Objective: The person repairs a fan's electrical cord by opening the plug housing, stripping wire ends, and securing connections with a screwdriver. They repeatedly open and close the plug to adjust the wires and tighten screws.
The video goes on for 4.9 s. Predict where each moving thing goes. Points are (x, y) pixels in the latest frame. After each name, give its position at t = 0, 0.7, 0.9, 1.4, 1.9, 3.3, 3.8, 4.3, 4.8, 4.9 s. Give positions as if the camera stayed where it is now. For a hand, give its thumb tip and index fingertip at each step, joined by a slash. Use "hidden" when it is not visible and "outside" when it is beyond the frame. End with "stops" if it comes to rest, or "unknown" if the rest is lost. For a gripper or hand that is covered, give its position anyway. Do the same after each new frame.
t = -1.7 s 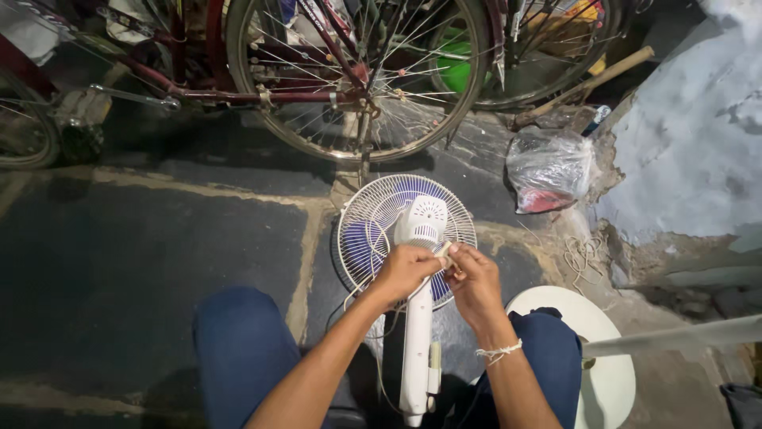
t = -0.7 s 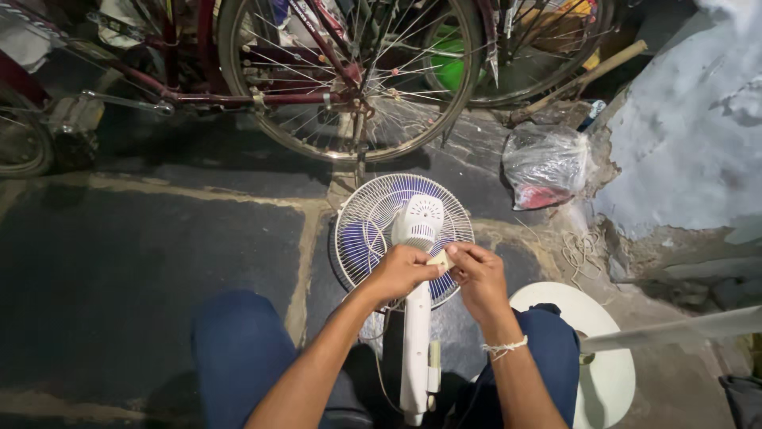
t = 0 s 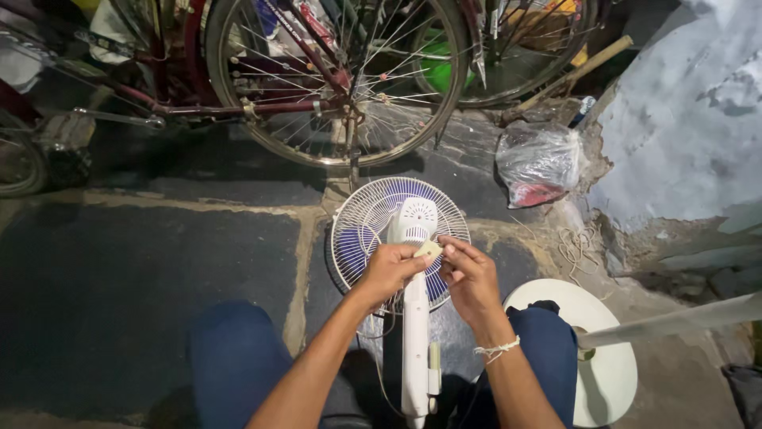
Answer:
cream two-pin plug with cord: (429, 251) (432, 250) (433, 251) (431, 252) (432, 263) (400, 229) (391, 229) (392, 228) (401, 232) (401, 233)
left hand: (430, 260)/(433, 262) (432, 259)/(438, 263) (435, 260)/(438, 267) (433, 262)/(437, 256) (438, 274)/(432, 274) (401, 233)/(403, 245) (393, 234)/(392, 244) (393, 233)/(395, 243) (401, 237)/(398, 253) (402, 237)/(398, 253)
right hand: (449, 248)/(442, 240) (441, 253)/(436, 249) (441, 255)/(437, 245) (438, 258)/(434, 246) (448, 254)/(442, 251) (403, 274)/(396, 270) (411, 268)/(407, 274) (411, 262)/(413, 251) (411, 254)/(416, 248) (411, 254)/(417, 248)

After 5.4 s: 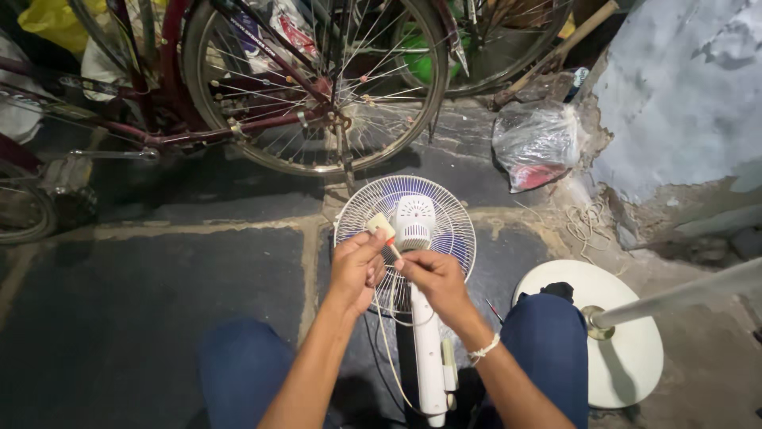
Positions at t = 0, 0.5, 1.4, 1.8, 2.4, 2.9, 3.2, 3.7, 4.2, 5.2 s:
cream two-pin plug with cord: (380, 226) (376, 226) (296, 198) (276, 204) (333, 218) (306, 217) (318, 221) (329, 222) (349, 228) (399, 260)
left hand: (379, 232)/(380, 248) (373, 230)/(373, 243) (297, 201)/(301, 218) (277, 208)/(284, 223) (341, 225)/(346, 239) (310, 220)/(314, 235) (321, 223)/(326, 236) (333, 224)/(340, 235) (357, 234)/(359, 248) (404, 267)/(403, 278)
right hand: (400, 265)/(396, 262) (395, 271)/(389, 277) (461, 274)/(462, 272) (487, 232)/(483, 234) (470, 241)/(459, 234) (546, 243)/(544, 228) (522, 230)/(511, 221) (465, 249)/(455, 247) (463, 253)/(456, 241) (414, 268)/(405, 266)

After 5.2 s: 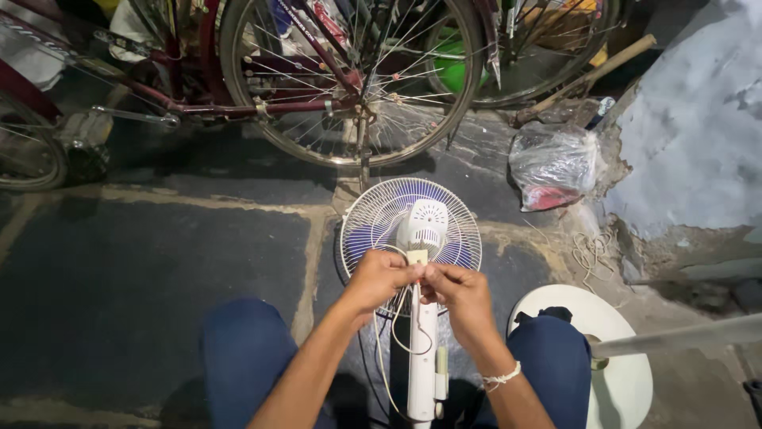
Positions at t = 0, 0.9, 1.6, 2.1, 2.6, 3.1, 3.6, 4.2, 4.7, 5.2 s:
cream two-pin plug with cord: (417, 260) (411, 251) (409, 255) (408, 256) (413, 258) (424, 265) (431, 271) (433, 275) (433, 272) (440, 271)
left hand: (422, 267)/(419, 278) (413, 260)/(414, 264) (408, 265)/(412, 272) (409, 267)/(416, 272) (414, 270)/(416, 276) (424, 274)/(426, 281) (431, 282)/(429, 290) (434, 286)/(431, 295) (433, 282)/(435, 288) (436, 280)/(440, 286)
right hand: (431, 269)/(422, 267) (451, 261)/(444, 251) (462, 257)/(456, 254) (423, 286)/(419, 276) (402, 294)/(406, 286) (447, 272)/(442, 270) (440, 275)/(437, 274) (443, 281)/(441, 276) (455, 273)/(449, 273) (450, 275)/(445, 276)

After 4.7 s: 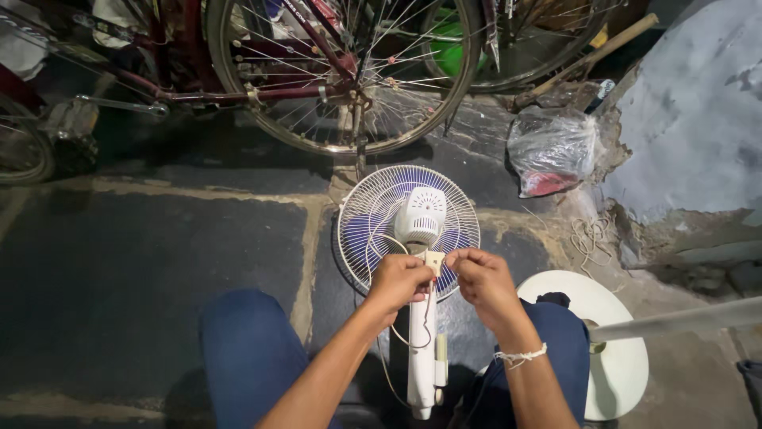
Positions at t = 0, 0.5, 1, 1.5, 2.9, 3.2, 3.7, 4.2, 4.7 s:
cream two-pin plug with cord: (433, 262) (441, 261) (435, 257) (434, 264) (437, 265) (439, 269) (437, 264) (434, 258) (389, 237)
left hand: (434, 273)/(436, 278) (437, 270)/(441, 276) (432, 269)/(437, 268) (437, 276)/(437, 283) (434, 275)/(437, 280) (437, 284)/(437, 287) (434, 274)/(437, 276) (433, 269)/(437, 273) (387, 246)/(392, 248)
right hand: (456, 263)/(450, 263) (451, 265)/(446, 266) (454, 260)/(450, 261) (446, 269)/(441, 266) (447, 268)/(445, 267) (446, 274)/(442, 267) (470, 256)/(457, 251) (510, 250)/(501, 243) (618, 257)/(605, 253)

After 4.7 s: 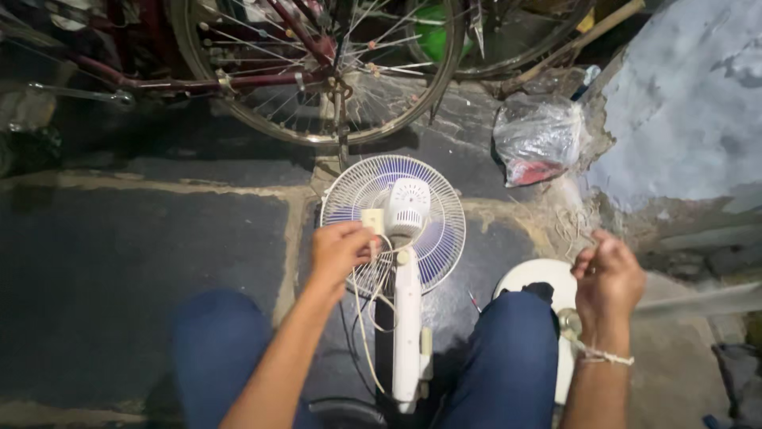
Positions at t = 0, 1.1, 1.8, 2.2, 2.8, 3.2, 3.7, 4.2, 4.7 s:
cream two-pin plug with cord: (373, 222) (314, 201) (396, 193) (419, 204) (429, 205) (434, 209) stops
green-handled screwdriver: (475, 304) (475, 304) (603, 280) (545, 253) (502, 243) (489, 247) (483, 245) (479, 246) (476, 243)
left hand: (370, 231)/(376, 233) (307, 215)/(321, 211) (395, 207)/(400, 212) (417, 219)/(420, 226) (428, 218)/(435, 219) (434, 221)/(440, 222) stops
right hand: (602, 238)/(590, 234) (541, 301)/(538, 307) (617, 307)/(606, 308) (578, 258)/(559, 250) (517, 258)/(521, 245) (495, 263)/(504, 250) (488, 261)/(497, 248) (482, 261)/(494, 247) (482, 260)/(490, 245)

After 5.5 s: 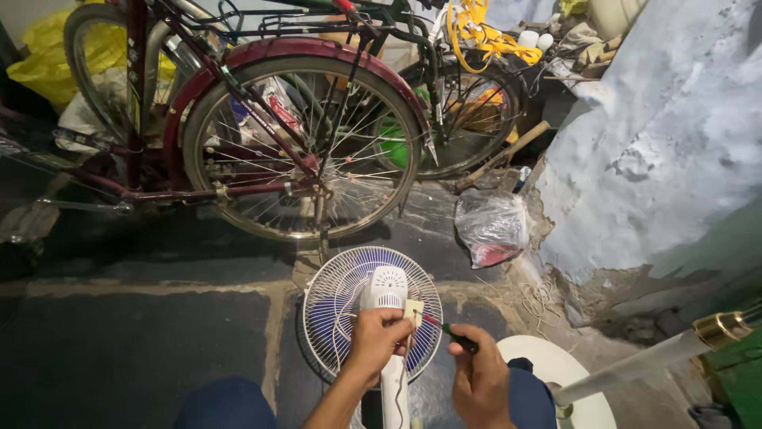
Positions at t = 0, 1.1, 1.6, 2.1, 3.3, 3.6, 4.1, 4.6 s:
green-handled screwdriver: (448, 330) (467, 306) (459, 302) (460, 300) (452, 298) (458, 298) (450, 301) (471, 294)
right hand: (462, 350)/(459, 328) (486, 304)/(479, 299) (476, 291)/(469, 299) (478, 283)/(473, 299) (467, 284)/(462, 296) (476, 284)/(470, 294) (464, 287)/(460, 294) (491, 283)/(486, 291)

